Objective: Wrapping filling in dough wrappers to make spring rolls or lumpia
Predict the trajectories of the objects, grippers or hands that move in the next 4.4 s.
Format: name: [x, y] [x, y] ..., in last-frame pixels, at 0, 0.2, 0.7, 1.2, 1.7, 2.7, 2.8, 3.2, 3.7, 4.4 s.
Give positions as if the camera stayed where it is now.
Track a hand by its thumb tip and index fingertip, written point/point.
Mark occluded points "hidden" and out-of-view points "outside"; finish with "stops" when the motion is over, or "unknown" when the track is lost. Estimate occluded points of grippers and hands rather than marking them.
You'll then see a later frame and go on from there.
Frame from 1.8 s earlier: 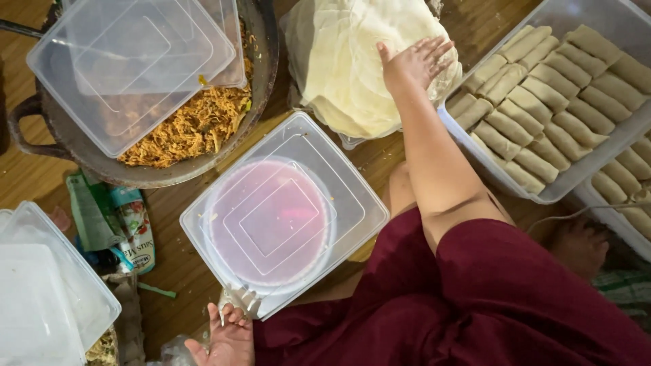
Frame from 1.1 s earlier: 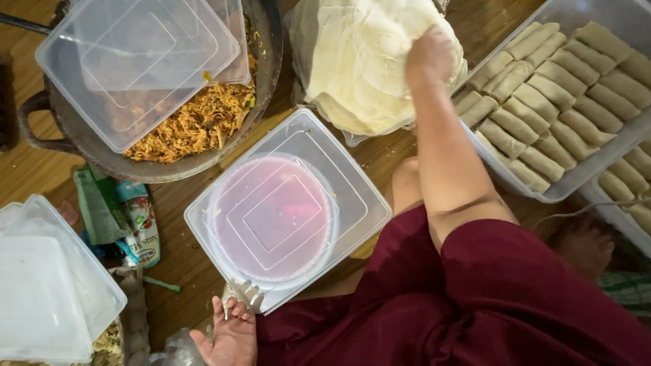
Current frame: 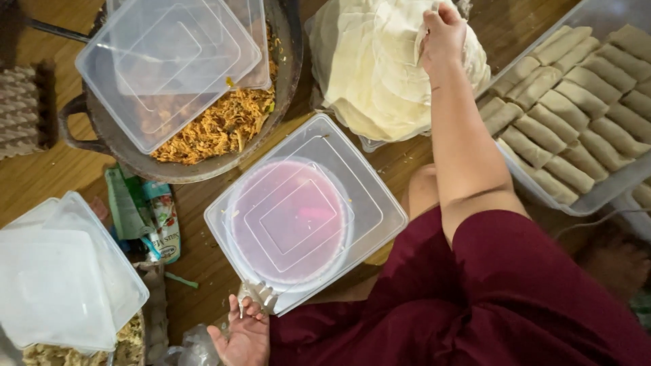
round pale dough wrapper: [427, 46] [434, 38] [429, 36] [380, 44] [309, 266] [291, 227] [304, 231] [291, 223] [277, 216] [277, 216]
left hand: [209, 326]/[234, 299] [211, 326]/[236, 298] [208, 331]/[235, 301] [206, 333]/[230, 308] [295, 323]/[254, 300] [276, 302]/[274, 299] [291, 299]/[289, 293] [284, 303]/[275, 279] [216, 248]/[201, 233] [211, 242]/[204, 232]
right hand: [432, 16]/[438, 10] [430, 20]/[441, 4] [408, 20]/outside [354, 38]/[349, 15] [296, 289]/[281, 282] [315, 259]/[316, 256] [327, 261]/[331, 258] [300, 268]/[301, 253] [180, 142]/[177, 134] [184, 143]/[180, 138]

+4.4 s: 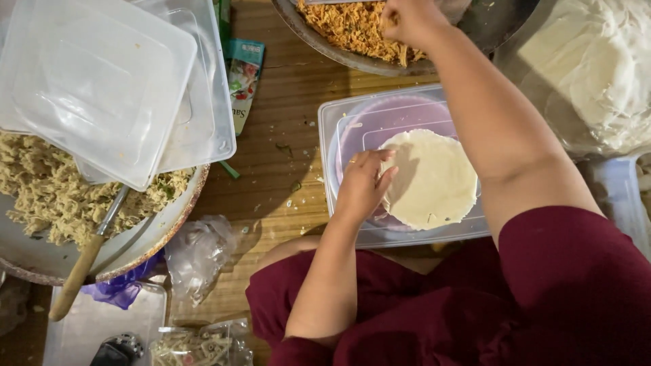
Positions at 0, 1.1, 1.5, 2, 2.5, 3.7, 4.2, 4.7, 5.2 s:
left hand: [394, 173]/[391, 156] [430, 206]/[420, 201] [415, 199]/[411, 189] [411, 182]/[408, 169] [398, 158]/[395, 150] [426, 217]/[426, 195] [414, 233]/[409, 227] [408, 208]/[406, 197] [398, 222]/[394, 218]
right hand: [389, 39]/[389, 29] [446, 204]/[445, 192] [449, 192]/[446, 188] [471, 42]/[466, 38] [452, 21]/[465, 22] [451, 211]/[450, 196] [461, 231]/[465, 230] [453, 198]/[453, 196] [430, 220]/[427, 211]

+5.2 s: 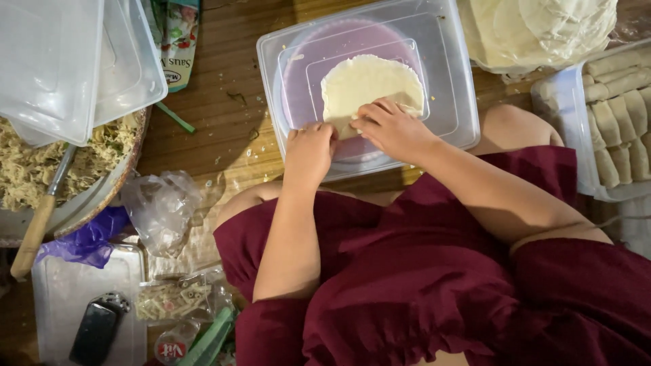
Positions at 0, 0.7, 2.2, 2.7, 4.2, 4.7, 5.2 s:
round pale dough wrapper: [371, 96] [378, 92] [365, 93] [368, 83] [383, 59] [443, 150] [534, 104]
left hand: [337, 142]/[333, 139] [378, 143]/[371, 112] [368, 142]/[364, 116] [364, 110]/[355, 97] [384, 86]/[381, 50] [366, 141]/[432, 118] [585, 204]/[554, 120]
right hand: [364, 133]/[359, 124] [412, 107]/[411, 105] [370, 92]/[378, 89] [383, 109]/[387, 92] [399, 63]/[396, 37] [478, 220]/[473, 123] [538, 112]/[526, 97]

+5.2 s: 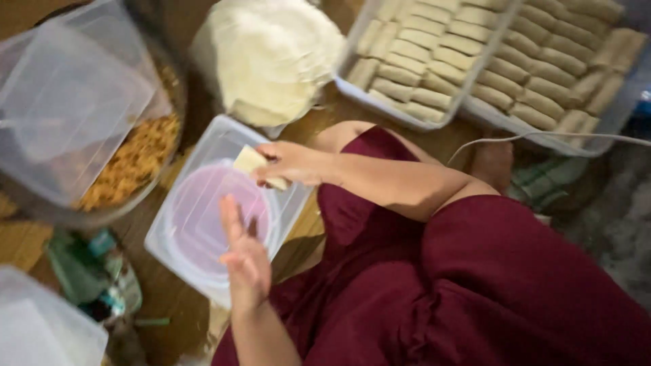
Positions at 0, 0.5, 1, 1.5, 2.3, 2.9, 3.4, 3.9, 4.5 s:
round pale dough wrapper: [260, 167] [399, 33] [401, 30] [401, 30] [401, 30] [401, 30] [401, 30] hidden hidden
round pale dough wrapper: hidden hidden hidden [308, 16] [313, 33] [311, 18] [238, 34] [265, 268] [268, 284]
left hand: [220, 265]/[228, 200] [195, 311]/[196, 299] [195, 319]/[205, 300] [193, 317]/[208, 290] [193, 320]/[208, 296] [196, 322]/[211, 298] [196, 330]/[210, 308] [257, 288]/[225, 283] [235, 300]/[236, 296]
right hand: [257, 175]/[255, 165] [416, 38]/[401, 22] outside [297, 27]/[336, 8] [334, 41]/[343, 40] [306, 7]/outside [240, 33]/[236, 31] [249, 251]/[251, 256] [256, 257]/[266, 251]

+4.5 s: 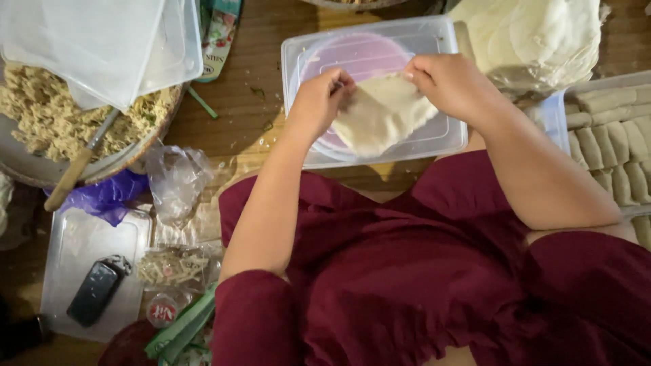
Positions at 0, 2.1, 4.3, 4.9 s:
round pale dough wrapper: [381, 112] [346, 32] stops
portion of orange shredded filling: hidden outside [344, 36] [349, 49]
left hand: [352, 93]/[354, 92] [288, 6]/outside [321, 28]/[316, 22] [336, 56]/[333, 49]
right hand: [408, 79]/[412, 86] outside outside [364, 52]/[366, 47]

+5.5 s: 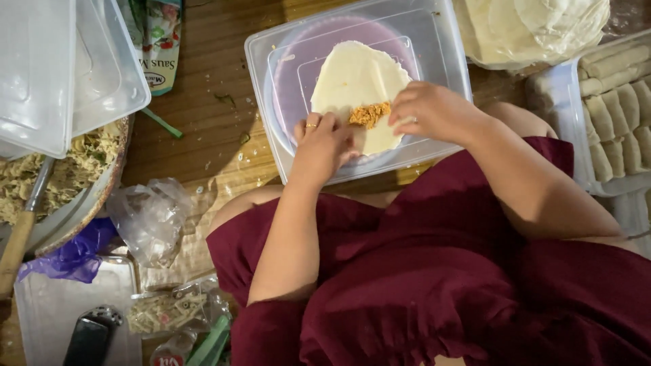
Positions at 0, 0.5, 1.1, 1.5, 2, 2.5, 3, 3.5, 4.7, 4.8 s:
round pale dough wrapper: [361, 99] [360, 93] [365, 91] [361, 87] [366, 85] [362, 82] [359, 70] [363, 55] [404, 106] [419, 126]
left hand: [355, 156]/[347, 142] [355, 148]/[346, 134] [344, 141]/[333, 127] [346, 126]/[348, 123] [370, 132]/[362, 109] [359, 131]/[362, 110] [359, 110]/[350, 94] [354, 84]/[354, 63] [396, 127]/[410, 87] [391, 125]/[417, 102]
right hand: [397, 135]/[398, 125] [389, 115]/[396, 113] [359, 131]/[356, 119] [394, 120]/[386, 98] [394, 106]/[392, 103] [375, 124]/[379, 106] [378, 101]/[375, 88] [383, 80]/[371, 61] [414, 92]/[404, 57] [440, 158]/[429, 77]

